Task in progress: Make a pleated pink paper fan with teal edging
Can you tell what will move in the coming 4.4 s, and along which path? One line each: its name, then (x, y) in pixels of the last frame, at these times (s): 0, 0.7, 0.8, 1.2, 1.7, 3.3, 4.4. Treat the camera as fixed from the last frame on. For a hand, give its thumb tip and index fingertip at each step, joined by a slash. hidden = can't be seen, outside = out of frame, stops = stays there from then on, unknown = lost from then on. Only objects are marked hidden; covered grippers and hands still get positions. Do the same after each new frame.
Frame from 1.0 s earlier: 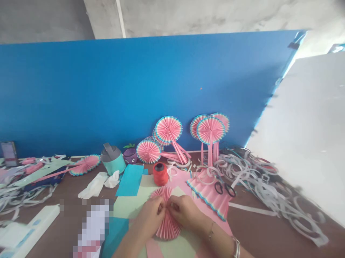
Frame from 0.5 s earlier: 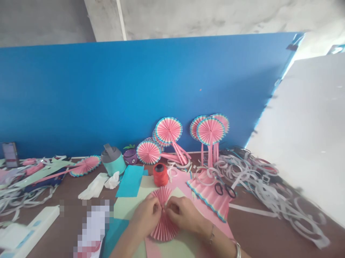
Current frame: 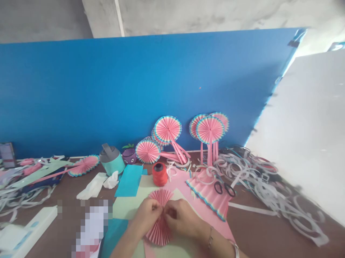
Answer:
black-handled scissors: (222, 184) (222, 184) (222, 184) (222, 184) (222, 184) (218, 198) (195, 217)
left hand: (160, 208)/(158, 216) (161, 212)/(164, 216) (161, 212)/(164, 216) (160, 212)/(161, 214) (155, 210)/(155, 212) (161, 203)/(161, 210) (161, 205)/(162, 209)
right hand: (170, 217)/(166, 219) (169, 209)/(166, 213) (169, 209)/(166, 213) (169, 210)/(167, 215) (172, 208)/(172, 216) (225, 208)/(223, 209) (211, 225)/(210, 224)

